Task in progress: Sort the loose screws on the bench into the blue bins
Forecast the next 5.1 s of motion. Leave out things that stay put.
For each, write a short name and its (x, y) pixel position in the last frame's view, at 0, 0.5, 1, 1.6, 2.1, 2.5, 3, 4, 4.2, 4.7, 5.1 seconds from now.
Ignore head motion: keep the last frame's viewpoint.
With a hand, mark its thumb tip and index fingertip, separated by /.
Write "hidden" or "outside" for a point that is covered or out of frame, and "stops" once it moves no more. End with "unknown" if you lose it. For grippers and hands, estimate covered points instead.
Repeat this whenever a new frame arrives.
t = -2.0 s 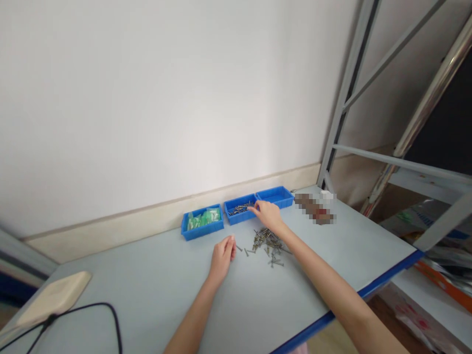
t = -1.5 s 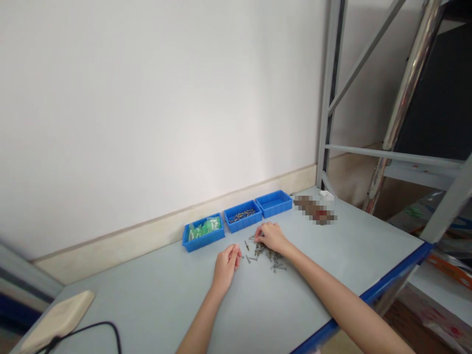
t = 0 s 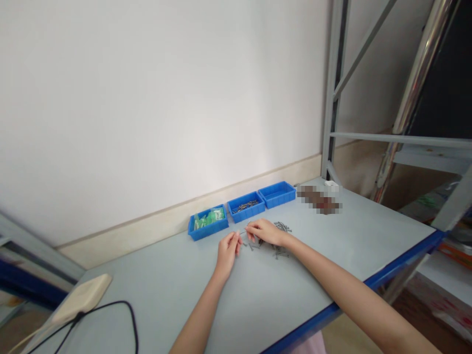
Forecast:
small white plastic piece: (238, 233) (232, 230) (233, 231) (237, 233) (233, 231) (234, 231) (227, 229) (241, 234) (241, 233) (237, 232) (238, 231)
metal screw: (243, 232) (241, 202) hidden hidden hidden hidden hidden hidden hidden hidden hidden
metal screw: hidden (247, 231) (244, 231) (240, 230) (237, 231) (238, 232) (252, 200) hidden hidden hidden hidden
left hand: (239, 232)/(241, 245) (234, 229)/(236, 245) (234, 231)/(236, 239) (238, 232)/(236, 242) (235, 230)/(235, 241) (236, 230)/(236, 242) (228, 228)/(233, 242) (241, 233)/(242, 241) stops
right hand: (246, 228)/(250, 241) (244, 201)/(249, 203) (247, 231)/(248, 231) (240, 230)/(245, 235) (242, 226)/(247, 236) (243, 229)/(246, 236) (253, 200)/(256, 201) (245, 233)/(245, 234) (247, 232)/(246, 235) (245, 228)/(250, 237) (246, 225)/(250, 237)

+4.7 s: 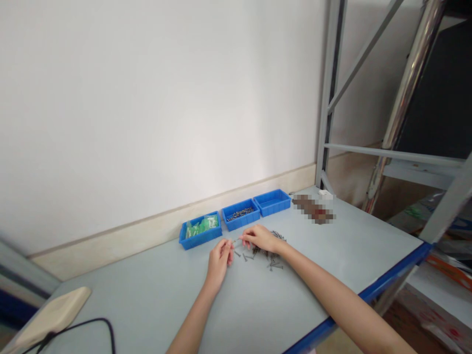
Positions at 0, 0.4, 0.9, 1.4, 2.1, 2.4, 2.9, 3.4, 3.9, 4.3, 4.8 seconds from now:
metal screw: (237, 240) (236, 239) (237, 241) (236, 241) (237, 242) (237, 221) hidden hidden hidden hidden hidden
metal screw: hidden hidden hidden hidden hidden hidden hidden (253, 239) (241, 245) stops
right hand: (240, 238)/(245, 248) (241, 235)/(244, 247) (243, 239)/(246, 247) (241, 239)/(241, 246) (242, 243)/(244, 249) (240, 220)/(241, 229) (259, 237)/(259, 235) (254, 238)/(254, 239) (241, 245)/(241, 248) (242, 242)/(240, 239) (242, 239)/(243, 245)

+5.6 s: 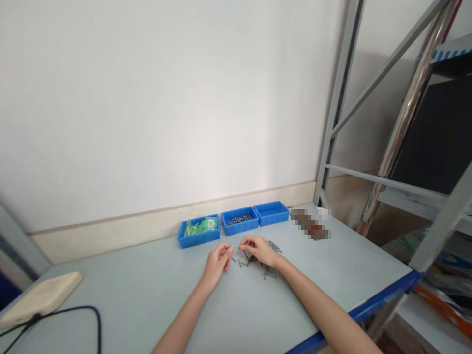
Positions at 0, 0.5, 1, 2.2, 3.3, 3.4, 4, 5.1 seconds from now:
small white plastic piece: (233, 248) (223, 243) (224, 243) (236, 253) (233, 248) (233, 248) (232, 250) (226, 242)
metal screw: hidden hidden (250, 250) (241, 250) (238, 245) (237, 246) (236, 249) hidden
left hand: (235, 247)/(233, 253) (224, 243)/(229, 258) (226, 243)/(231, 259) (238, 252)/(238, 259) (236, 246)/(235, 254) (236, 247)/(235, 255) (235, 247)/(232, 261) (226, 242)/(231, 261)
right hand: (240, 248)/(241, 252) (244, 210)/(246, 205) (251, 252)/(250, 253) (243, 248)/(244, 250) (241, 243)/(243, 252) (241, 244)/(241, 250) (240, 245)/(244, 258) (245, 239)/(244, 236)

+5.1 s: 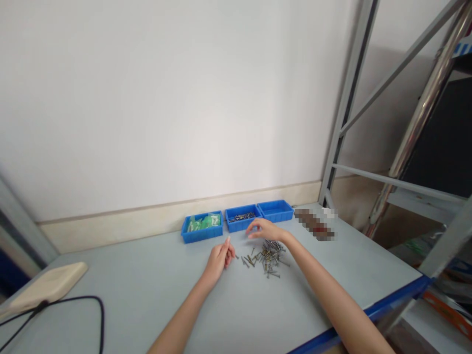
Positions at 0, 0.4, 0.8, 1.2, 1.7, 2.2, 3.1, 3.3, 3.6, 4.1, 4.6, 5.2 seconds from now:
small white plastic piece: (229, 238) (236, 242) (242, 246) (239, 244) (239, 246) (238, 245) (236, 244) (230, 242) (231, 242) (238, 244) stops
metal screw: hidden (249, 244) (246, 244) (243, 245) (243, 245) (243, 244) (245, 241) (242, 213) hidden hidden hidden hidden
metal screw: hidden hidden hidden hidden hidden hidden hidden hidden hidden (251, 250) (243, 245) (243, 243)
left hand: (229, 238)/(234, 257) (238, 243)/(239, 248) (243, 247)/(240, 256) (242, 245)/(239, 252) (242, 245)/(238, 256) (241, 245)/(239, 254) (238, 243)/(237, 256) (234, 240)/(233, 252) (234, 241)/(234, 254) (239, 244)/(240, 252) stops
right hand: (248, 236)/(246, 233) (252, 244)/(252, 245) (248, 244)/(247, 246) (248, 242)/(250, 253) (248, 240)/(253, 253) (247, 241)/(251, 251) (248, 235)/(253, 245) (245, 209)/(246, 220) (252, 246)/(251, 242) (254, 251)/(252, 252) (248, 245)/(245, 247) (246, 241)/(250, 250)

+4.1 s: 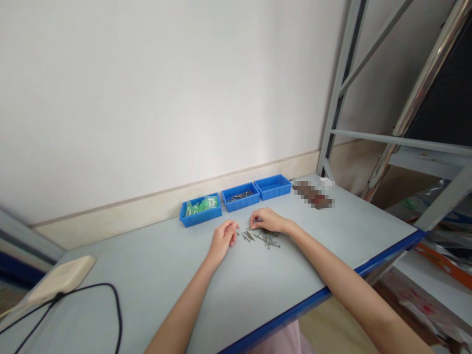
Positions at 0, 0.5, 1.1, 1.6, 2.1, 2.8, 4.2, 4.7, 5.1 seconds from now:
metal screw: (251, 227) (242, 223) (242, 222) (240, 223) (241, 223) (240, 192) hidden hidden hidden
right hand: (253, 228)/(252, 229) (246, 223)/(244, 226) (244, 220)/(250, 227) (245, 221)/(248, 230) (245, 220)/(248, 228) (244, 193)/(244, 201) (244, 226)/(243, 226) (244, 220)/(244, 226) (245, 219)/(244, 224)

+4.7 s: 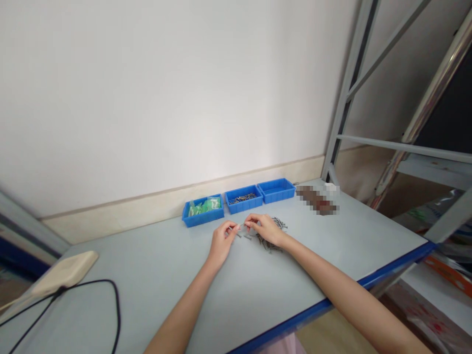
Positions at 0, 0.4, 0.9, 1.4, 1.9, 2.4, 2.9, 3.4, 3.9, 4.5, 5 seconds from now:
metal screw: hidden hidden hidden hidden hidden (258, 233) (245, 230) (246, 228) stops
right hand: (246, 222)/(245, 228) (247, 222)/(245, 227) (247, 222)/(247, 230) (246, 226)/(250, 238) (250, 211)/(250, 212) (259, 234)/(258, 233) (247, 229)/(247, 230) (248, 226)/(248, 230) (247, 224)/(247, 227) (247, 223)/(249, 230) (247, 226)/(252, 236)

